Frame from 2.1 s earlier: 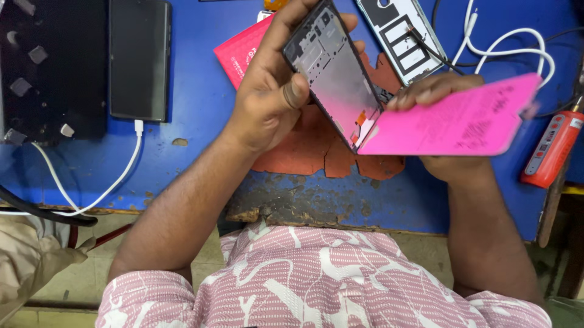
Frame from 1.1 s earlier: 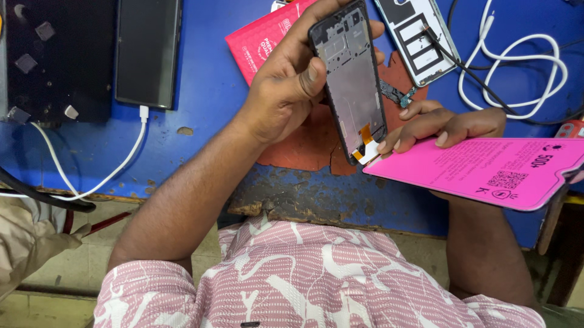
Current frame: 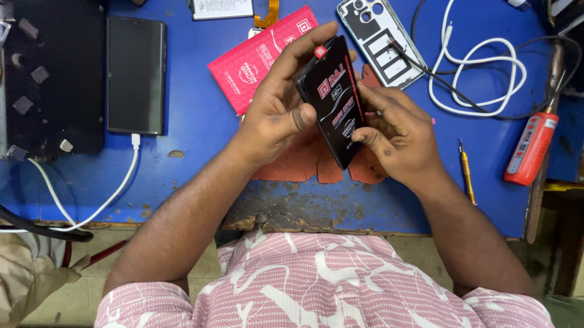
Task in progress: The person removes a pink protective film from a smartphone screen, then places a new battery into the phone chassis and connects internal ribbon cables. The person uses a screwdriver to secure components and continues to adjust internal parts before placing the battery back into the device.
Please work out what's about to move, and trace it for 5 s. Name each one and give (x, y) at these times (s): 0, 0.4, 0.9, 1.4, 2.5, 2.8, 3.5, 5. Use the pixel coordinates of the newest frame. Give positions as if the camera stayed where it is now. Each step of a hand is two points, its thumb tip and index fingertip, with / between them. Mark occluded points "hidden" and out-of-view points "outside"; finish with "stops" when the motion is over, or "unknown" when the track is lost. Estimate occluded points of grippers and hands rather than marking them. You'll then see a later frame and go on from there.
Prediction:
black phone chassis: (315, 98) (324, 107) (307, 110) (298, 95) (307, 91) (320, 83) (333, 70) (325, 150)
replacement screen with pink backing: (335, 100) (342, 105) (309, 109) (300, 95) (309, 90) (320, 83) hidden hidden
left hand: (309, 116)/(324, 36) (321, 116)/(336, 47) (307, 95)/(308, 63) (284, 76)/(284, 44) (294, 68)/(287, 41) (309, 81)/(288, 46) (334, 97)/(332, 27) (335, 143)/(353, 114)
right hand: (353, 132)/(358, 86) (357, 132)/(366, 90) (333, 132)/(337, 99) (333, 127)/(328, 111) (345, 117)/(336, 110) (345, 114)/(347, 104) (371, 122)/(387, 99) (379, 120)/(371, 112)

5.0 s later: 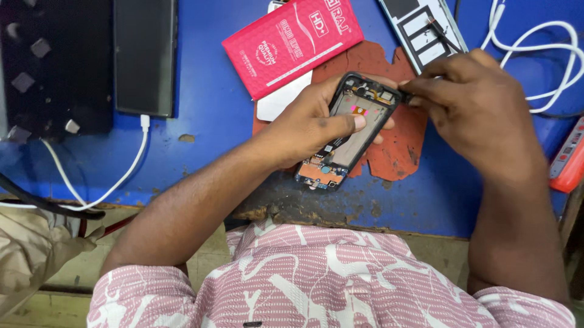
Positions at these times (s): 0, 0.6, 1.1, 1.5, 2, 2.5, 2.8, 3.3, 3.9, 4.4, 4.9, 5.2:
black phone chassis: (347, 132) (340, 130) (336, 136) (332, 133) (329, 134) (326, 134) (326, 132) (320, 129) (323, 122) (322, 123) (326, 121) (331, 116)
small green circuit board: (405, 96) (390, 72) (355, 83) (349, 80) (345, 73) (341, 74) (340, 75) (342, 77) (344, 78) (340, 75) (343, 78) (348, 76)
left hand: (361, 125)/(388, 87) (352, 122)/(381, 88) (353, 126)/(374, 97) (351, 122)/(372, 93) (351, 119)/(371, 93) (346, 121)/(368, 88) (343, 121)/(365, 87) (336, 73)/(359, 90) (330, 78)/(357, 87) (331, 78)/(344, 91) (334, 94)/(345, 87) (343, 90)/(354, 81)
right hand: (421, 96)/(412, 85) (409, 72)/(414, 59) (369, 81)/(371, 70) (366, 84)/(357, 71) (355, 85)/(350, 64) (361, 98)/(346, 68) (366, 87)/(347, 69) (362, 83)/(358, 71) (377, 64)/(389, 42) (355, 76)/(355, 63) (363, 78)/(363, 70) (367, 76)/(369, 68)

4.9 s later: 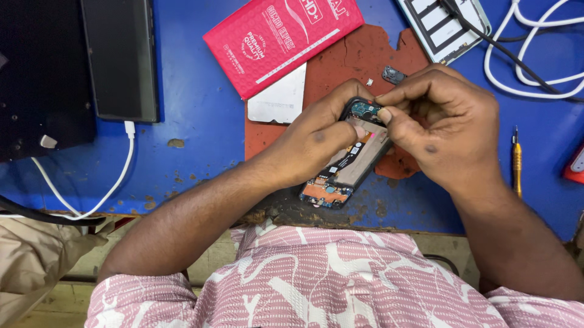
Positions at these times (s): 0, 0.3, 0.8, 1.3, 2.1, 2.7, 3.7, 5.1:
black phone chassis: (349, 155) (354, 150) (361, 147) (397, 131) (383, 150) (377, 152) (380, 158) (343, 156)
replacement screen with pink backing: hidden hidden hidden (403, 118) (386, 140) (380, 141) (383, 149) hidden
small green circuit board: (367, 111) (371, 109) (377, 107) hidden hidden hidden hidden (355, 106)
left hand: (358, 129)/(369, 119) (367, 125)/(378, 114) (368, 120)/(385, 105) (379, 137)/(397, 108) (377, 156)/(397, 135) (373, 153)/(396, 136) (364, 165)/(391, 147) (326, 103)/(357, 103)
right hand: (387, 111)/(387, 104) (392, 109)/(394, 102) (397, 107)/(403, 92) (404, 120)/(435, 96) (393, 150)/(425, 134) (389, 153)/(420, 137) (392, 160)/(422, 147) (375, 105)/(373, 95)

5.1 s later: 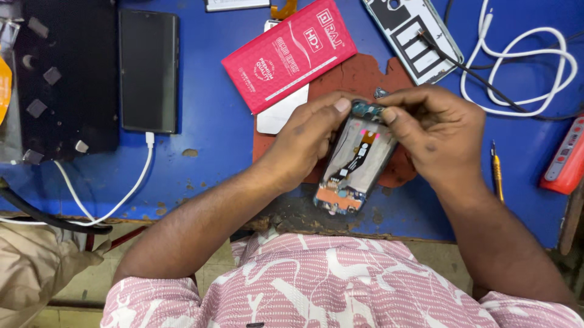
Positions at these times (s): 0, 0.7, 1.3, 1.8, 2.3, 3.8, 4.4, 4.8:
black phone chassis: (357, 158) (348, 154) (332, 157) (329, 157) (338, 162) (320, 154) (321, 152) (326, 151)
small green circuit board: (368, 111) (373, 112) (367, 129) (363, 142) (370, 148) (358, 137) stops
silver-white flat panel: (281, 113) (281, 113) (281, 113) (281, 113) hidden (295, 80) stops
left hand: (341, 107)/(369, 109) (353, 138)/(365, 77) (352, 182)/(378, 122) (346, 192)/(360, 128) (332, 120)/(353, 95) (302, 125)/(306, 125) (312, 125)/(311, 120) (322, 127)/(319, 115)
right hand: (387, 110)/(384, 101) (385, 120)/(383, 106) (380, 153)/(383, 127) (373, 153)/(379, 124) (371, 150)/(375, 133) (357, 121)/(365, 115) (355, 125)/(362, 117) (355, 126)/(362, 117)

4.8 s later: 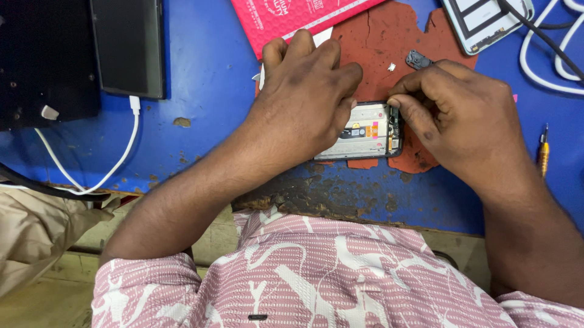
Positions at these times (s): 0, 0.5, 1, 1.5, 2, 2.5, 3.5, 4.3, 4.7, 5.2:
black phone chassis: (354, 132) (358, 132) (360, 132) (363, 133) (358, 141) (341, 144) (346, 144) (352, 142) (353, 144) (347, 147)
small green circuit board: (393, 118) (392, 118) (392, 119) (394, 121) (387, 130) (376, 132) (380, 118) (382, 120) (380, 118) (378, 113)
silver-white flat panel: (319, 39) (322, 32) (268, 72) stops
left hand: (351, 102)/(350, 88) (360, 100)/(357, 82) (364, 99)/(361, 81) (368, 99)/(363, 84) (366, 106)/(365, 88) (362, 107)/(356, 96) (368, 105)/(360, 88) (371, 103)/(372, 75) (371, 102)/(375, 75) (367, 103)/(371, 70)
right hand: (391, 103)/(402, 93) (390, 103)/(402, 94) (392, 103)/(400, 93) (395, 109)/(396, 94) (391, 114)/(393, 101) (380, 116)/(388, 102) (382, 137)/(399, 108) (392, 128)/(406, 106) (395, 129)/(398, 107) (385, 140)/(384, 124)

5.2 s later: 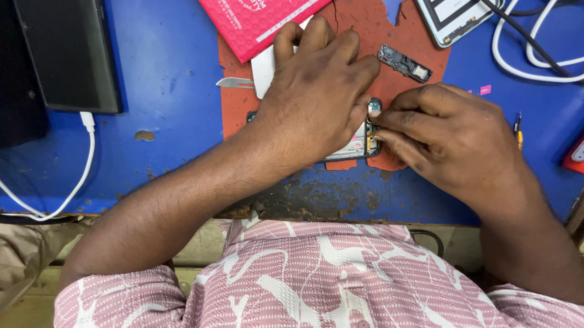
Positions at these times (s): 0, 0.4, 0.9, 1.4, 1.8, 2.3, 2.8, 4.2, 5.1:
small green circuit board: (374, 110) (371, 113) (371, 110) (372, 109) (376, 109) (373, 122) (371, 122) stops

